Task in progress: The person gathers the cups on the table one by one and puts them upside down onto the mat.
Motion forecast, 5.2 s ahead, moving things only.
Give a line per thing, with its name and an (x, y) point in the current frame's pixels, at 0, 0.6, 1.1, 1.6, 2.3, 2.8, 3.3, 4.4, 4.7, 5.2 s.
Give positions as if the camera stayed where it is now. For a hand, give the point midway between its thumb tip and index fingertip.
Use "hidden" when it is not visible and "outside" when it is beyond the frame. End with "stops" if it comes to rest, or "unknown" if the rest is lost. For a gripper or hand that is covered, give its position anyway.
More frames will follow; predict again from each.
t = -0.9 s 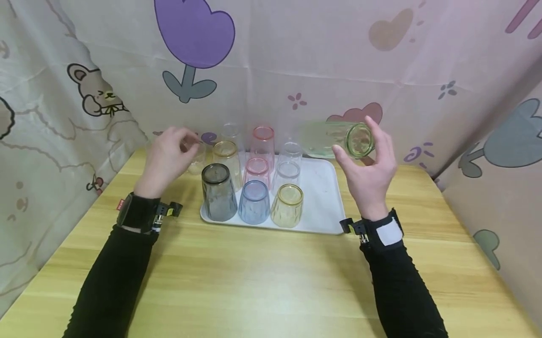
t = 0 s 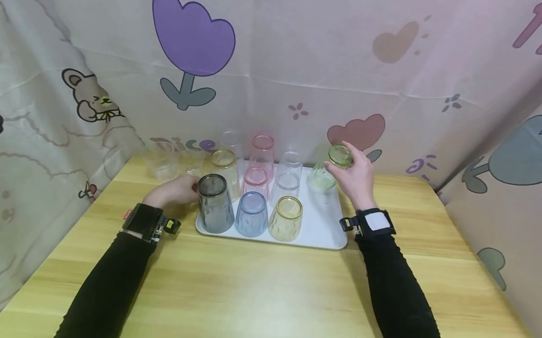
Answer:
clear faceted glass: (163, 161) (163, 161) (163, 161) (163, 161) (163, 161) (163, 161) (163, 161) (160, 162) (153, 160) (150, 151)
left hand: (205, 196) (207, 196) (212, 194) (210, 195) (200, 186) (173, 160) (140, 150) (157, 155) (146, 150) (137, 142)
right hand: (340, 152) (335, 149) (332, 147) (339, 148) (347, 182) (344, 202) stops

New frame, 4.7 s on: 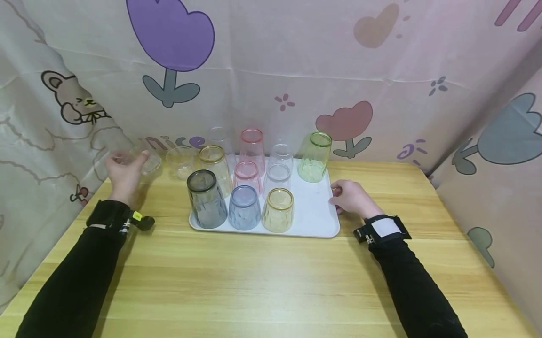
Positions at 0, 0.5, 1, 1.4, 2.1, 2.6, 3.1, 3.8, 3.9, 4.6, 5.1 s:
clear faceted glass: (141, 160) (137, 150) (156, 145) (176, 142) (226, 147) (260, 167) (270, 175) (317, 157) (319, 157) (317, 171) (314, 181)
left hand: (134, 150) (124, 143) (141, 134) (161, 135) (213, 136) (251, 153) (266, 161) (235, 166) (224, 161) (185, 176) (196, 190)
right hand: (337, 195) (337, 195) (337, 196) (337, 194) (300, 165) (278, 181) (281, 185) (324, 157) (326, 157) (321, 165) (319, 173)

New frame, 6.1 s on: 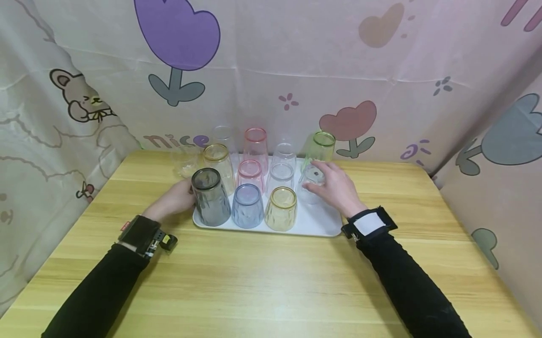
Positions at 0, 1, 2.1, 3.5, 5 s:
clear smooth glass: (185, 161) (185, 161) (183, 159) (176, 137) (282, 170)
left hand: (204, 188) (180, 163) (181, 158) (168, 132) (277, 160)
right hand: (313, 173) (343, 166) (341, 194) (342, 194) (298, 179)

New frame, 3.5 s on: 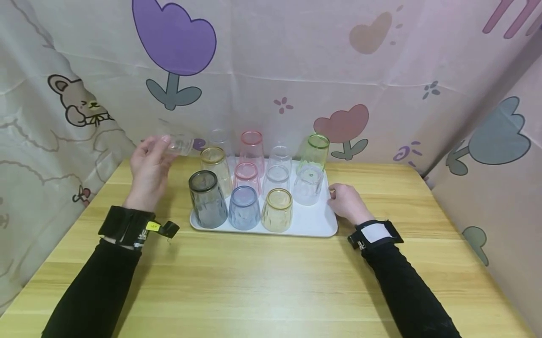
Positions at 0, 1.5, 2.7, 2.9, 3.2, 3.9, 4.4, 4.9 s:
clear smooth glass: (174, 140) (277, 171) (299, 173) (311, 172) (319, 177) (312, 200) (310, 208) (310, 210)
left hand: (166, 135) (273, 161) (254, 181) (227, 172) (184, 156) (180, 176) (194, 189) (195, 196)
right hand: (337, 195) (293, 179) (312, 177) (320, 173) (327, 175) (313, 192) (311, 200) (311, 204)

